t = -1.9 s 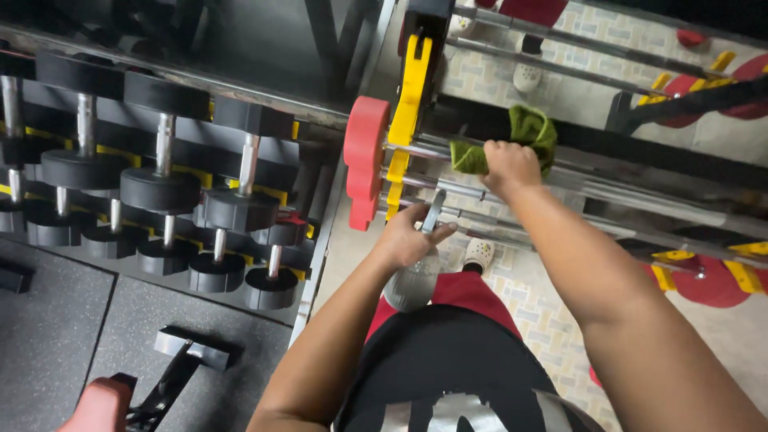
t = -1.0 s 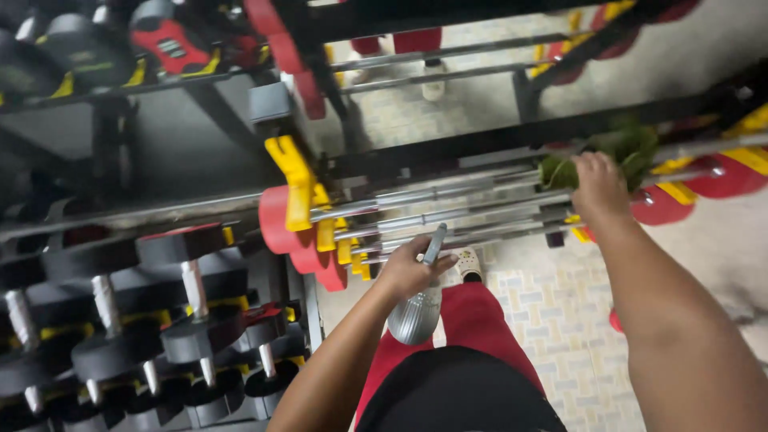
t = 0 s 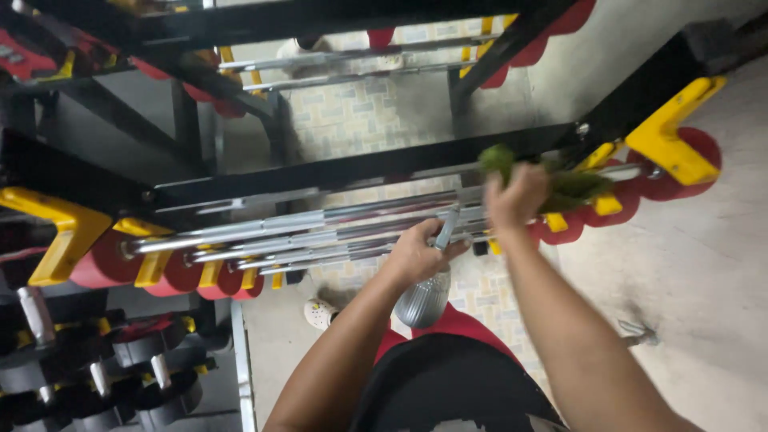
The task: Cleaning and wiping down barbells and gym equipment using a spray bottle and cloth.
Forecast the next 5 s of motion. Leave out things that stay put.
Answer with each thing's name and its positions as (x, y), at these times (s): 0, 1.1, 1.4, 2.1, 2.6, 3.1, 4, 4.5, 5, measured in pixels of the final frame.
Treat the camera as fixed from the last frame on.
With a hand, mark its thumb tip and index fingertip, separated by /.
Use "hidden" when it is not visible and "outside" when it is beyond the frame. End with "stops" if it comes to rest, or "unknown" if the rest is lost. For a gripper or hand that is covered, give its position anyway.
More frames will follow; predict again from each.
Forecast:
clear spray bottle: (425, 288) (414, 279) (399, 276) (498, 264) (571, 265) (606, 263) (624, 263) (620, 256) (624, 255)
green cloth: (542, 182) (533, 209) (509, 201) (701, 219) (665, 178) (638, 156) (678, 205) outside (670, 147)
left hand: (468, 245)/(456, 235) (476, 249)/(462, 239) (458, 249)/(447, 237) (565, 243)/(545, 229) (628, 230)/(604, 220) (664, 226)/(633, 218) (689, 230)/(652, 222) (688, 220)/(652, 214) (691, 216)/(654, 211)
right hand: (495, 177)/(512, 171) (589, 189)/(578, 179) (524, 182)/(508, 181) (715, 205)/(708, 194) (619, 176)/(620, 146) (592, 162)/(589, 147) (632, 224)/(633, 195) (765, 175)/outside (644, 144)/(644, 142)

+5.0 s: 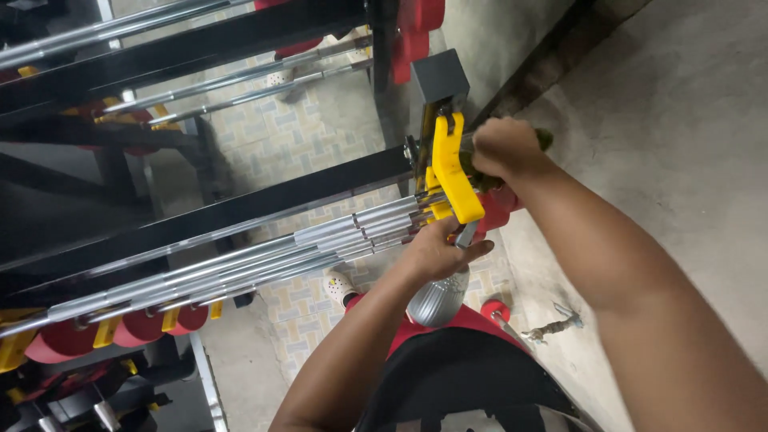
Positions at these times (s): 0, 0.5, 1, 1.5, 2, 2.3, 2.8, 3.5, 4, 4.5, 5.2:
clear spray bottle: (439, 290) (462, 287) (473, 283) (467, 285) (461, 275) (446, 278) (480, 273) (525, 262) (520, 262) (501, 281) (371, 340)
green cloth: (510, 156) (512, 156) (484, 134) (527, 228) (524, 201) (507, 207) (560, 203) (517, 153) (512, 121) (481, 141) (456, 275)
left hand: (492, 246)/(474, 237) (517, 247)/(493, 238) (509, 242)/(496, 229) (505, 244)/(492, 233) (504, 248)/(496, 231) (496, 252)/(489, 236) (525, 245)/(514, 231) (557, 224)/(544, 216) (549, 220)/(532, 212) (529, 233)/(510, 218) (385, 289)/(366, 265)
right hand: (484, 156)/(487, 152) (501, 193)/(499, 170) (483, 141)/(489, 129) (528, 234)/(532, 224) (540, 202)/(527, 184) (530, 201)/(520, 183) (576, 204)/(558, 193) (522, 161)/(504, 157) (519, 136)/(502, 130) (481, 133)/(480, 147) (474, 278)/(450, 262)

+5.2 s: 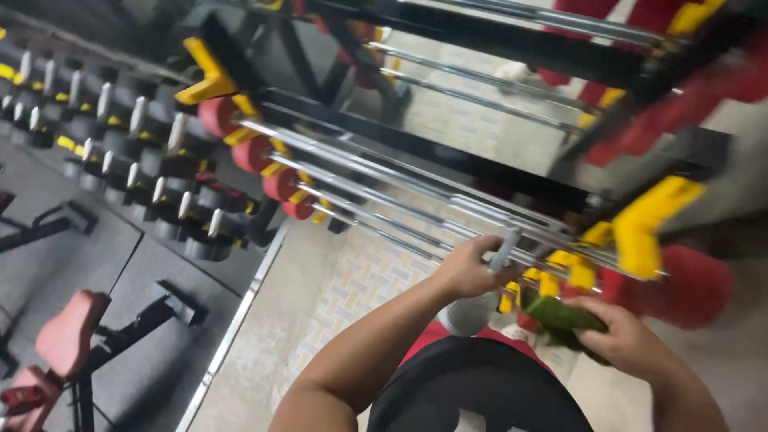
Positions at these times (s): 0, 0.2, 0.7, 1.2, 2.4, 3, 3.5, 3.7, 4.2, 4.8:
clear spray bottle: (472, 302) (405, 288) (313, 261) (286, 231) (211, 173) (179, 165) (183, 165) (179, 170) (176, 168) (159, 148)
green cloth: (564, 322) (496, 227) (359, 161) (314, 138) (258, 142) (249, 91) (253, 104) (293, 104) (261, 142) (228, 95)
left hand: (518, 273)/(510, 249) (435, 251)/(427, 230) (317, 222)/(316, 212) (281, 187)/(282, 184) (204, 131)/(208, 130) (183, 127)/(195, 125) (182, 126)/(195, 124) (177, 131)/(192, 132) (174, 130)/(189, 127) (152, 117)/(162, 110)
right hand: (581, 334)/(565, 309) (492, 246)/(497, 224) (348, 179)/(335, 160) (303, 155)/(290, 132) (223, 131)/(220, 119) (215, 84)/(214, 66) (208, 103)/(213, 100) (246, 111)/(256, 110) (214, 156)/(221, 152) (185, 89)/(188, 86)

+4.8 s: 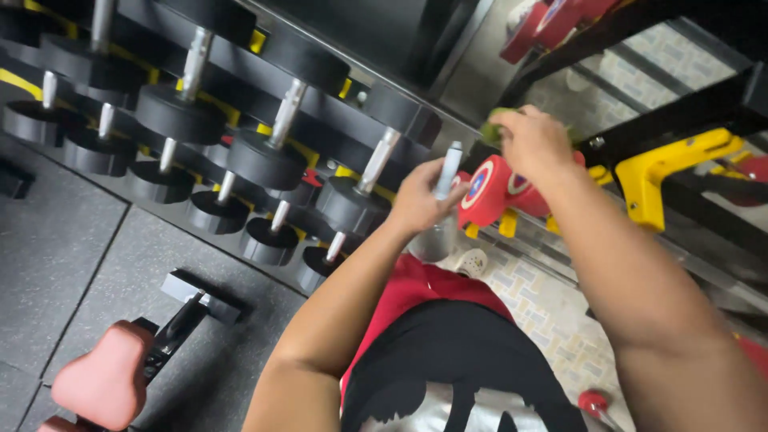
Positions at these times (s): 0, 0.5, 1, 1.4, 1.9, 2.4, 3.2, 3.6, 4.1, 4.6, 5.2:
clear spray bottle: (437, 226) (319, 147) (323, 125) (339, 130) stops
green cloth: (510, 128) (354, 133) (354, 121) (373, 154) stops
chrome barbell with large red ends: (714, 278) (714, 278) (714, 278) (714, 278) (714, 278) (710, 283) (725, 304) (733, 302) (717, 302) outside outside
left hand: (467, 192)/(454, 167) (331, 117)/(303, 93) (341, 130)/(295, 103) (493, 230)/(482, 179) (744, 363)/(750, 342) (721, 273)/(703, 279) (727, 299)/(728, 298) (743, 305)/(736, 297) (720, 307)/(713, 302) outside outside
right hand: (503, 137)/(494, 126) (360, 155)/(353, 122) (362, 174)/(349, 142) (551, 244)/(545, 226) outside (759, 292)/(737, 290) (751, 317)/(743, 320) (752, 315)/(753, 307) (749, 322)/(743, 316) outside outside

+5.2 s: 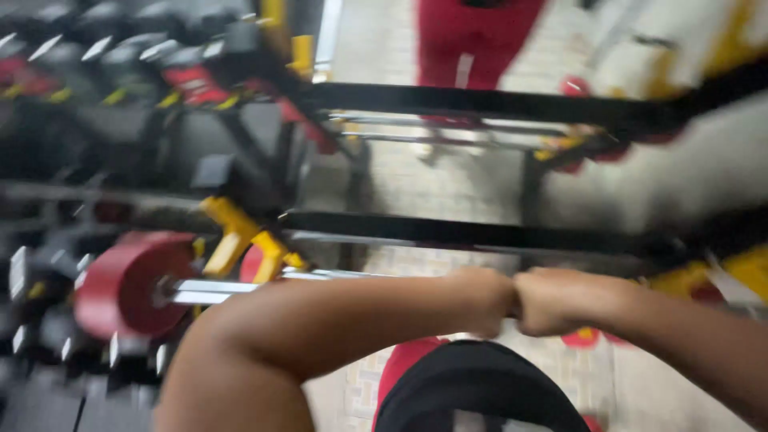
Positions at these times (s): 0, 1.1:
chrome barbell with large red ends: (514, 300) (493, 264)
left hand: (484, 322)/(505, 315) (456, 279)/(474, 272)
right hand: (526, 325)/(528, 321) (494, 276)/(504, 268)

